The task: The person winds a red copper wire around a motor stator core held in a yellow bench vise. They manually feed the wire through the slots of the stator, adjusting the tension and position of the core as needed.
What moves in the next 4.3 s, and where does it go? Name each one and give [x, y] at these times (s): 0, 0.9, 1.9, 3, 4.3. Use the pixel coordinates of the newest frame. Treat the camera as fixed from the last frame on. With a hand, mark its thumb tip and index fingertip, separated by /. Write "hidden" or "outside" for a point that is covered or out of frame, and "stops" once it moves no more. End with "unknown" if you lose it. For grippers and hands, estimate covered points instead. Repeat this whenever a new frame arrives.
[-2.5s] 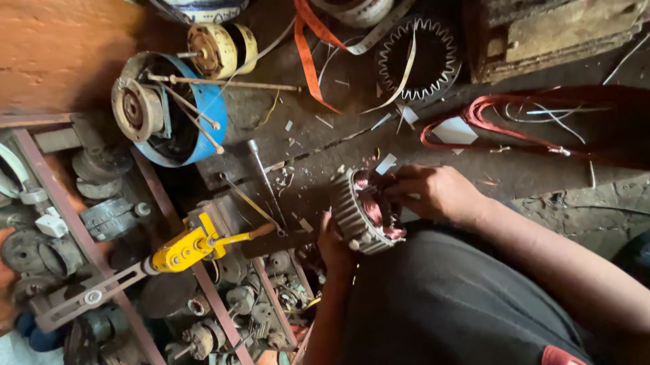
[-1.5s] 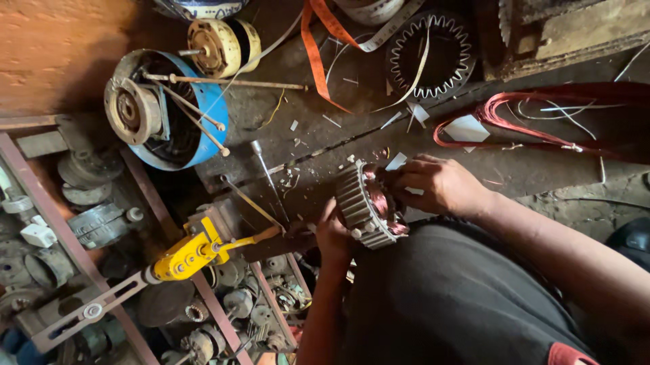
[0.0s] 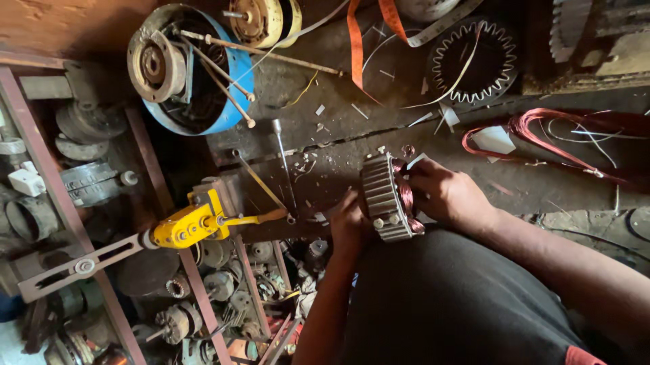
ribbed metal motor stator with copper windings: [389, 197] [384, 197] [383, 196] [373, 189] [373, 195]
red copper wire coil: [317, 218] [307, 215] [314, 211] [317, 172] [317, 172]
left hand: [376, 208]/[374, 195] [364, 217]/[366, 200] [370, 218]/[370, 198] [354, 211]/[348, 182] [359, 191]/[357, 197]
right hand: [411, 197]/[401, 181] [418, 200]/[402, 179] [410, 194]/[406, 182] [409, 190]/[401, 174] [403, 182]/[403, 167]

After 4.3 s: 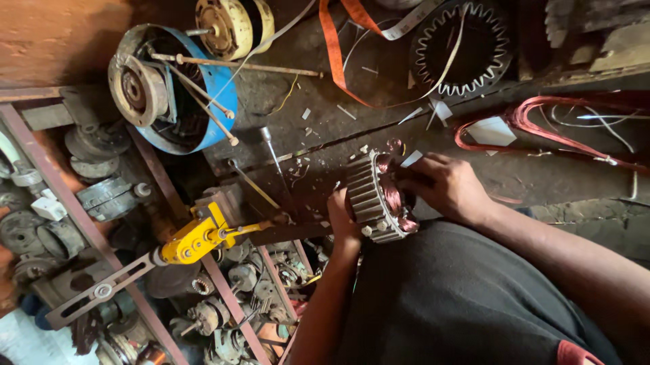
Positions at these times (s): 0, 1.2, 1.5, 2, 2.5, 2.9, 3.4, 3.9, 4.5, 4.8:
ribbed metal motor stator with copper windings: [378, 197] [374, 195] [370, 196] [375, 194] [372, 194] [374, 196] [376, 197] [376, 191] [382, 195] [391, 200]
red copper wire coil: [305, 193] [306, 189] [306, 191] [301, 195] [300, 186] [298, 193] [304, 211] [306, 218] [318, 243] [318, 243]
small white insulation paper strip: [411, 159] [411, 159] [411, 159] [411, 159] [411, 159] [411, 159] [411, 159] [411, 159] [411, 159] [428, 171]
left hand: [365, 191]/[365, 195] [357, 181]/[361, 189] [356, 183]/[359, 187] [361, 186]/[361, 183] [365, 197]/[360, 185] [371, 198]/[367, 188] [333, 221]/[323, 215] [302, 230]/[295, 226] [372, 241]/[368, 213] [381, 232]/[375, 201]
right hand: [407, 186]/[407, 169] [401, 189]/[410, 182] [395, 189]/[407, 178] [403, 185]/[399, 170] [397, 184]/[396, 169] [391, 186]/[393, 167] [397, 188]/[402, 174] [400, 183]/[402, 170] [453, 186]/[455, 171] [440, 179]/[441, 169]

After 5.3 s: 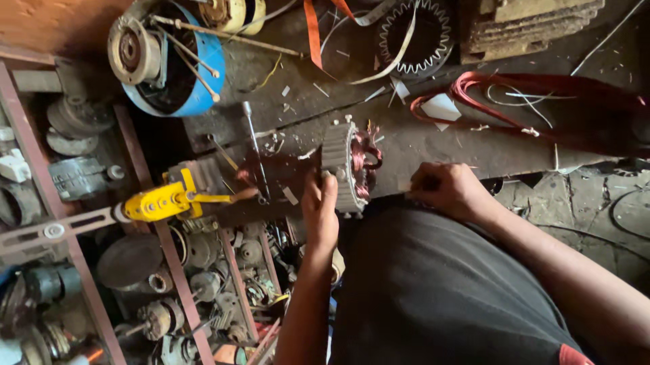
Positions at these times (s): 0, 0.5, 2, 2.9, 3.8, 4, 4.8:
ribbed metal motor stator with copper windings: [347, 167] [370, 167] [354, 164] [354, 155] stops
small white insulation paper strip: [408, 190] [399, 172] [380, 167] hidden hidden hidden hidden
left hand: [330, 176]/[328, 159] [359, 153]/[367, 142] [357, 155]/[354, 132] [351, 157]/[350, 135] [349, 166]/[350, 144] stops
right hand: [413, 192]/[418, 183] [414, 170]/[411, 164] [390, 175]/[390, 168] [377, 170]/[374, 162] [382, 180]/[375, 159] [382, 179]/[376, 164] [380, 174]/[376, 162]

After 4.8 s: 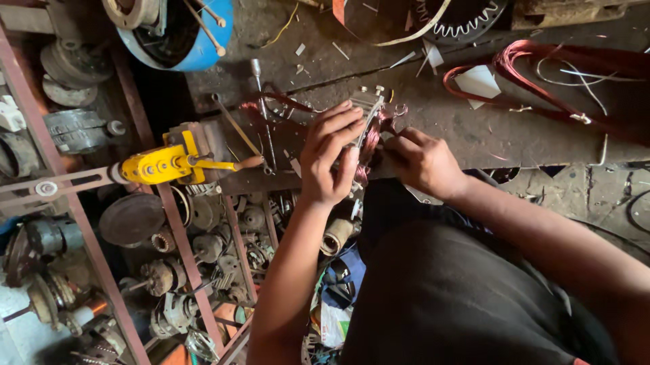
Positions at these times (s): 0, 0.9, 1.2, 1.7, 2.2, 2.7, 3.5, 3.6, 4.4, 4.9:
ribbed metal motor stator with copper windings: [364, 137] [364, 142] [365, 139] [362, 144] [361, 143] [355, 157] [366, 150] [363, 150] [354, 164] [360, 175]
red copper wire coil: [276, 109] [276, 109] [276, 109] [276, 109] [276, 109] [299, 194] [328, 187] [329, 188] [287, 188] [287, 188]
left hand: [354, 144]/[362, 122] [356, 138]/[364, 121] [357, 139]/[365, 121] [360, 140]/[365, 126] [359, 142]/[356, 118] [333, 187]/[329, 175] [308, 228]/[306, 217] [309, 231]/[308, 219] [337, 144]/[334, 121] [345, 152]/[343, 131]
right hand: [389, 158]/[387, 145] [404, 177]/[376, 146] [402, 168]/[381, 144] [413, 161]/[390, 143] [390, 178]/[381, 152] [357, 195]/[378, 167] [364, 169]/[386, 147] [363, 170]/[386, 148] [364, 199]/[371, 174] [379, 168]/[386, 157]

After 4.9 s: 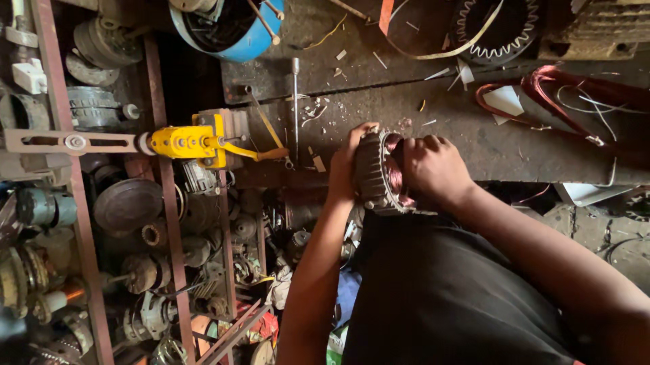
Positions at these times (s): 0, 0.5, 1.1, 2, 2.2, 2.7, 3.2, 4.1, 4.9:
ribbed metal motor stator with copper windings: [382, 172] [377, 175] [383, 150] [378, 144] [380, 144] [381, 144] [395, 142] [437, 126] [403, 141]
red copper wire coil: [308, 203] [308, 203] [308, 203] [308, 203] [308, 203] [308, 203] [308, 203] [369, 170] [326, 171]
left hand: [371, 149]/[372, 128] [357, 145]/[365, 131] [388, 164]/[374, 98] [379, 152]/[365, 97] [384, 156]/[371, 96] [383, 145]/[369, 97] [384, 149]/[375, 96] [331, 166]/[318, 146] [375, 172]/[387, 150]
right hand: [401, 167]/[409, 158] [404, 162]/[397, 151] [405, 143]/[410, 144] [409, 136]/[410, 130] [409, 138]/[410, 133] [411, 137]/[412, 132] [418, 132]/[418, 121] [488, 92]/[470, 104] [406, 140]/[417, 127]

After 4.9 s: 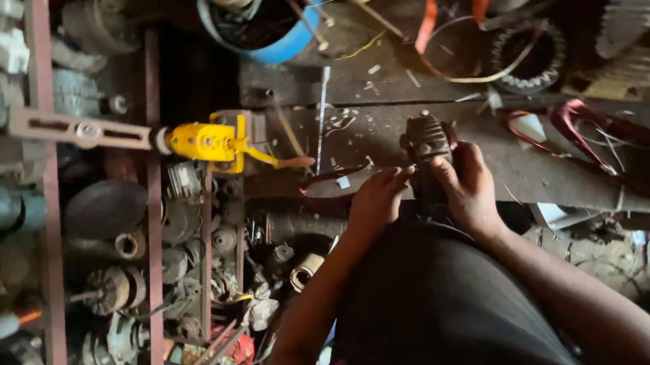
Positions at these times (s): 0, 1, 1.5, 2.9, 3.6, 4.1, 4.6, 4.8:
ribbed metal motor stator with copper windings: [431, 160] [405, 150] [421, 147] [435, 144] [432, 152] [427, 145] [409, 145] [410, 140]
red copper wire coil: [335, 185] [351, 175] [338, 179] [397, 171] [417, 163] [421, 151] [386, 153] [393, 146]
left hand: [395, 189]/[410, 167] [375, 184]/[384, 177] [381, 182]/[402, 164] [411, 139]/[413, 132] [436, 153]/[439, 143] [419, 124]/[434, 123] [382, 153]/[388, 146] [384, 149]/[393, 138]
right hand: [435, 160]/[444, 147] [440, 143]/[444, 147] [447, 138]/[444, 133] [431, 154]/[420, 121] [452, 145]/[454, 134] [448, 139]/[444, 124] [443, 138]/[438, 126] [438, 132]/[431, 118]

